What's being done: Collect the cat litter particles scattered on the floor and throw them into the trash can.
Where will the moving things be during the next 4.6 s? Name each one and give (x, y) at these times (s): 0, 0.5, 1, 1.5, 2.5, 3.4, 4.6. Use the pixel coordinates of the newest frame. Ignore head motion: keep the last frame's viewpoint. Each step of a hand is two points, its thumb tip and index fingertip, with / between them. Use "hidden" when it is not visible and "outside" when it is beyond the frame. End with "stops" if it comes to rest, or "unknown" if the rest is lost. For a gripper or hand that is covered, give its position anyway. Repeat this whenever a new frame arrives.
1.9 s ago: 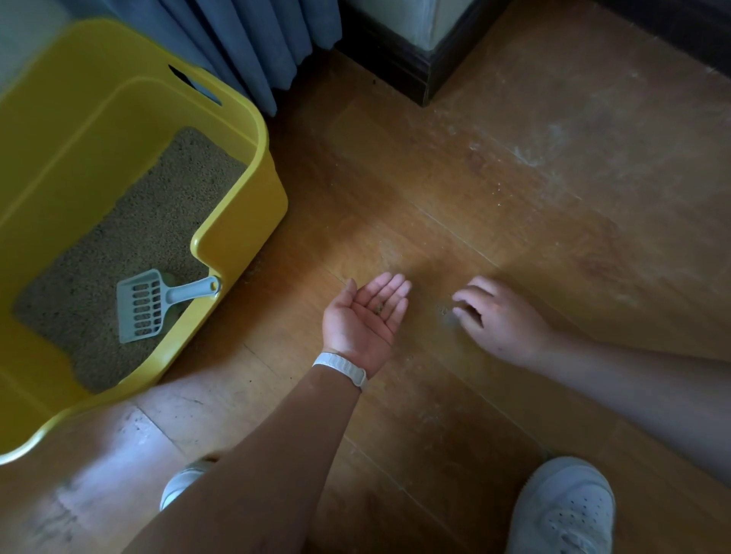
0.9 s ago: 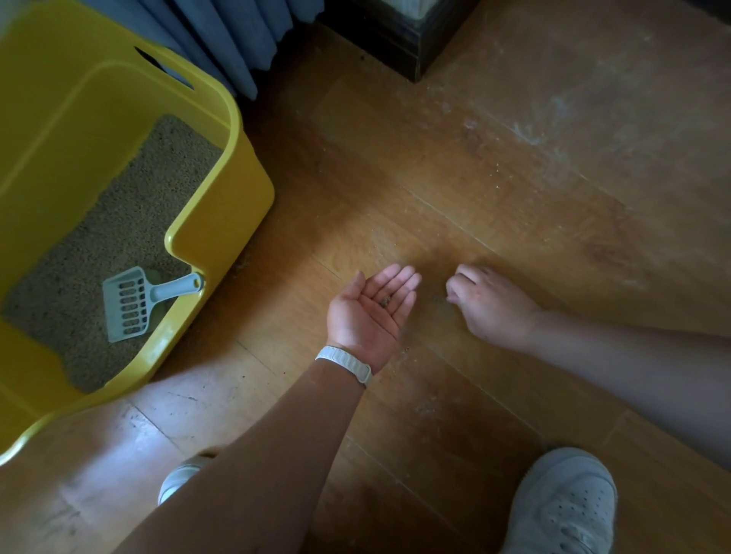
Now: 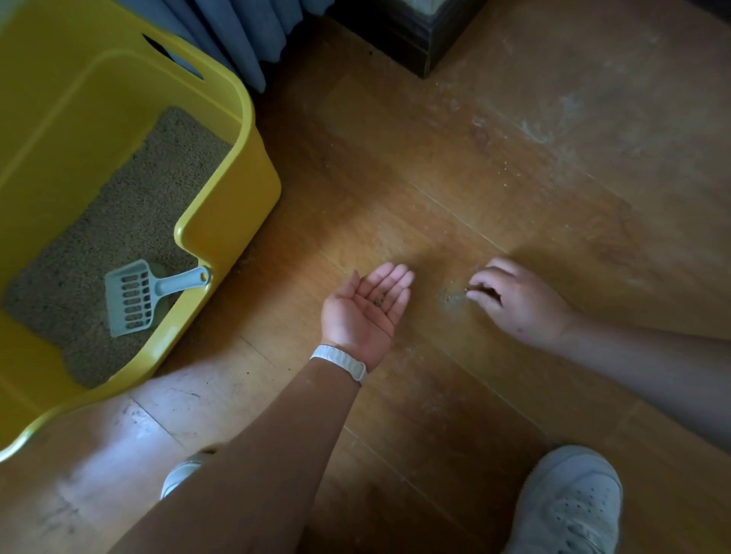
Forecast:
grey cat litter particles: (379, 300) (380, 305) (394, 303) (396, 309) (382, 305) (380, 292) (369, 303)
left hand: (362, 276)/(400, 270) (361, 281)/(401, 275) (375, 278)/(416, 274) (373, 279)/(419, 282) (354, 271)/(407, 277) (340, 257)/(403, 267) (330, 272)/(391, 274)
right hand: (470, 290)/(472, 285) (467, 295)/(466, 295) (471, 292)/(479, 300) (409, 303)/(424, 312) (444, 303)/(444, 289) (444, 292)/(441, 294) (460, 295)/(461, 288)

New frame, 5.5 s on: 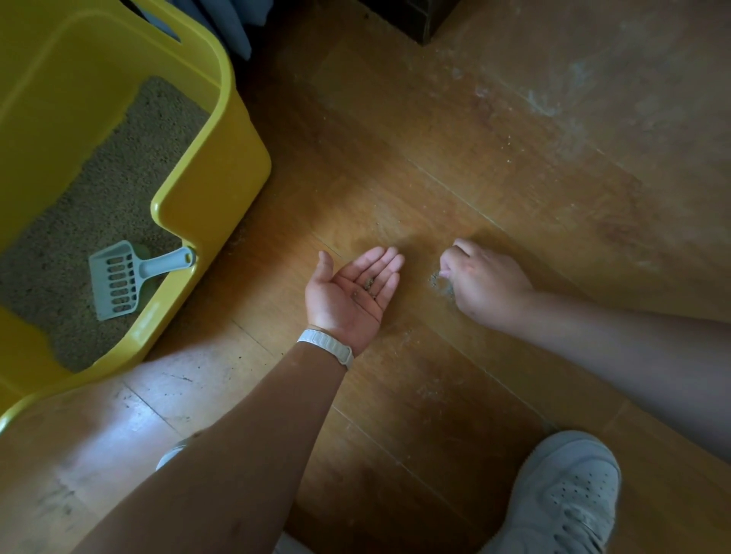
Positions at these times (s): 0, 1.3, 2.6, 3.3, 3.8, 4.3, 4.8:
left hand: (329, 252)/(391, 256) (329, 253)/(387, 255) (327, 251)/(385, 256) (328, 255)/(387, 261) (340, 246)/(400, 252) (345, 239)/(403, 244) (346, 236)/(406, 242)
right hand: (445, 265)/(450, 272) (453, 272)/(448, 263) (432, 262)/(435, 272) (422, 283)/(418, 275) (458, 281)/(445, 263) (462, 261)/(454, 266) (472, 257)/(466, 266)

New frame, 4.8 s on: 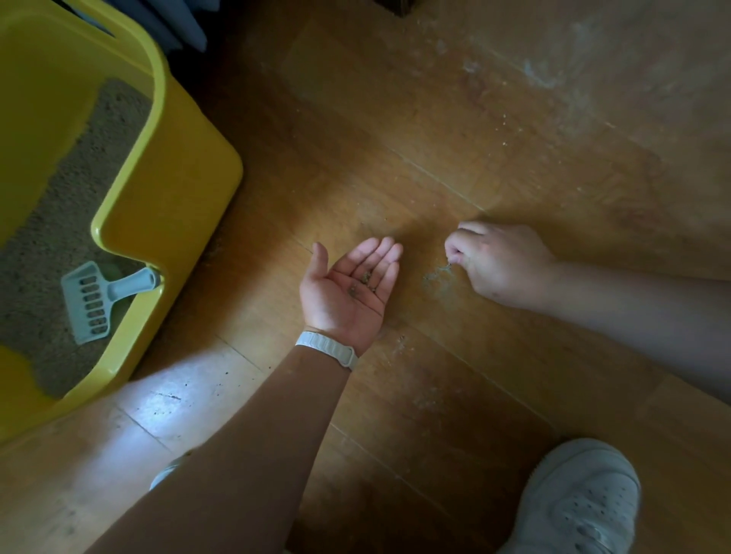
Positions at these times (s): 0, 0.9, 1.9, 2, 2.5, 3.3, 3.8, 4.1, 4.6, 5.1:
grey cat litter particles: (361, 284) (337, 304) (354, 296) (353, 296) (349, 251) (336, 119) hidden hidden hidden hidden
left hand: (325, 241)/(390, 245) (302, 266)/(360, 268) (315, 253)/(379, 260) (313, 253)/(377, 260) (318, 250)/(385, 253) (263, 62)/(361, 35) unknown
right hand: (467, 253)/(460, 264) (430, 282)/(427, 270) (436, 284)/(441, 287) (435, 282)/(437, 284) (339, 287)/(352, 299) outside unknown

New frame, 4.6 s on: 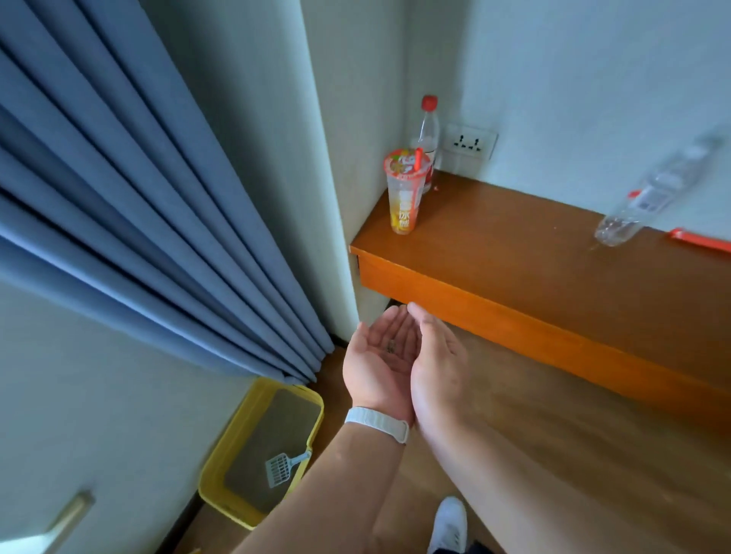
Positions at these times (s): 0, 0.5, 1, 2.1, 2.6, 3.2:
grey cat litter particles: (391, 347) (511, 351) outside hidden hidden hidden
left hand: (366, 324)/(405, 311) (478, 310)/(546, 304) outside unknown
right hand: (423, 317)/(403, 307) (583, 324)/(551, 298) outside unknown

